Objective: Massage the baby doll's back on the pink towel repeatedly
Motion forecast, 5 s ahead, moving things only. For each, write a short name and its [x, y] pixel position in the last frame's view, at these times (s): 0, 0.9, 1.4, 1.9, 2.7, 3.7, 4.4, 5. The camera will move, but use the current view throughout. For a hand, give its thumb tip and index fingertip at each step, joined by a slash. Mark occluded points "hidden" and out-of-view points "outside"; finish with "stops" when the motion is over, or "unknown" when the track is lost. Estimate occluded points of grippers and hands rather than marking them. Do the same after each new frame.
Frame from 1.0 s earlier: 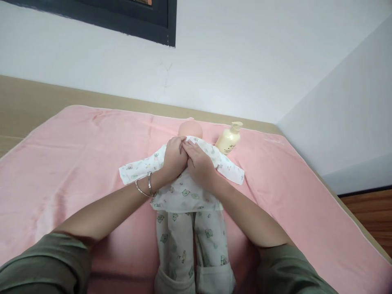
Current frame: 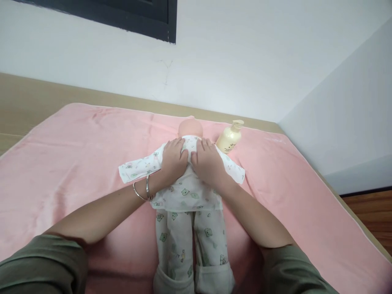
left hand: [184, 148]/[187, 142] [188, 148]/[186, 138] [190, 154]/[188, 145] [189, 154]/[190, 147] [188, 154]/[187, 144] [187, 149]/[187, 147] stops
right hand: [193, 152]/[196, 139] [193, 151]/[197, 139] [196, 145]/[199, 141] [195, 147]/[196, 147] [196, 144]/[198, 145] [194, 148]/[197, 142] [193, 152]/[194, 145] [195, 147]/[195, 144]

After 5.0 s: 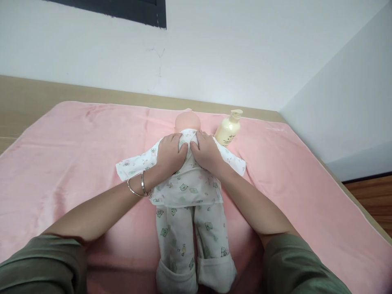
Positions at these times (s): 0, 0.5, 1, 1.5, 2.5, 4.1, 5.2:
left hand: [184, 142]/[183, 136] [185, 144]/[186, 142] [187, 150]/[188, 146] [184, 147]/[186, 146] [180, 143]/[184, 145] [187, 150]/[185, 136] [174, 138]/[178, 131]
right hand: [193, 141]/[193, 137] [194, 142]/[195, 140] [194, 138]/[196, 139] [194, 142]/[193, 140] [192, 145]/[196, 134] [195, 141]/[188, 130] unknown

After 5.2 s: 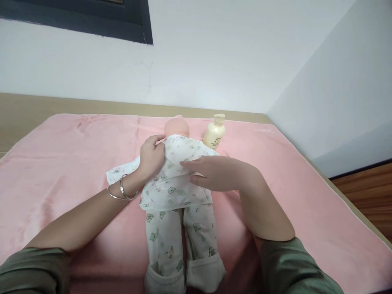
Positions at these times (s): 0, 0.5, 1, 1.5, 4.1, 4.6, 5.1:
left hand: [161, 144]/[166, 137] [195, 109]/[203, 109] [197, 103]/[208, 109] [141, 98]/[157, 99] unknown

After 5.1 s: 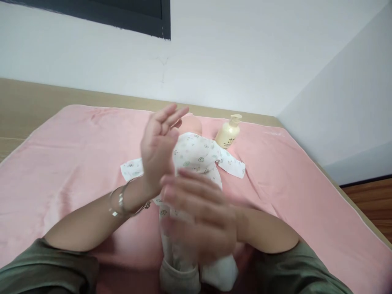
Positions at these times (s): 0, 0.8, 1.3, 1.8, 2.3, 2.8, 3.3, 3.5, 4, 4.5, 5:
left hand: [175, 131]/[177, 106] [185, 144]/[187, 141] [184, 146]/[187, 140] [183, 147]/[185, 138] [183, 147]/[185, 138] [187, 150]/[188, 139] [187, 148]/[187, 143] [189, 152]/[188, 143] [189, 151]/[188, 144] [187, 148]/[186, 141] [186, 144]/[184, 139]
right hand: [179, 206]/[158, 197] [191, 151]/[194, 137] [194, 149]/[197, 137] [194, 149]/[199, 138] [194, 144]/[196, 132] [196, 142]/[201, 131] [196, 147]/[198, 144] [196, 142]/[200, 141] [195, 141]/[198, 143] [196, 145]/[194, 146] [194, 150]/[193, 144]

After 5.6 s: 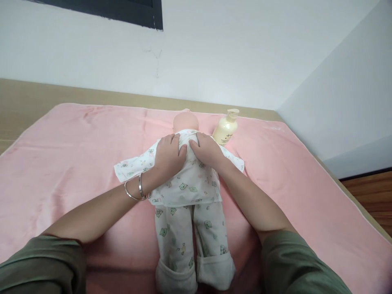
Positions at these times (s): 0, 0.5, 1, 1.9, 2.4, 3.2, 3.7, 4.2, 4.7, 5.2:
left hand: [183, 144]/[182, 137] [179, 140]/[181, 146] [181, 144]/[183, 146] [180, 144]/[183, 143] [182, 147]/[183, 137] [181, 148]/[183, 136] [181, 148]/[182, 134] [181, 148]/[181, 134] [180, 131]/[184, 128] [219, 89]/[231, 96]
right hand: [191, 138]/[193, 141] [187, 150]/[190, 138] [189, 146]/[193, 137] [189, 147]/[188, 139] [193, 139]/[193, 139] [187, 147]/[183, 137] [194, 141]/[187, 127] [192, 142]/[184, 131] [213, 149]/[196, 137] [228, 113]/[225, 103]

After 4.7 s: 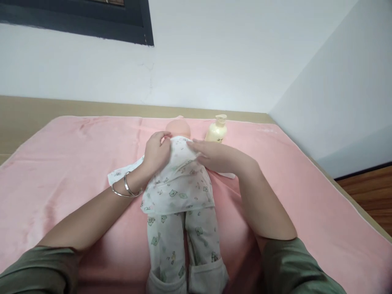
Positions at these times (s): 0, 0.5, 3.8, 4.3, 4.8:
left hand: [170, 138]/[174, 135] [205, 97]/[218, 102] unknown
right hand: [201, 154]/[185, 142] [215, 119]/[213, 109] unknown

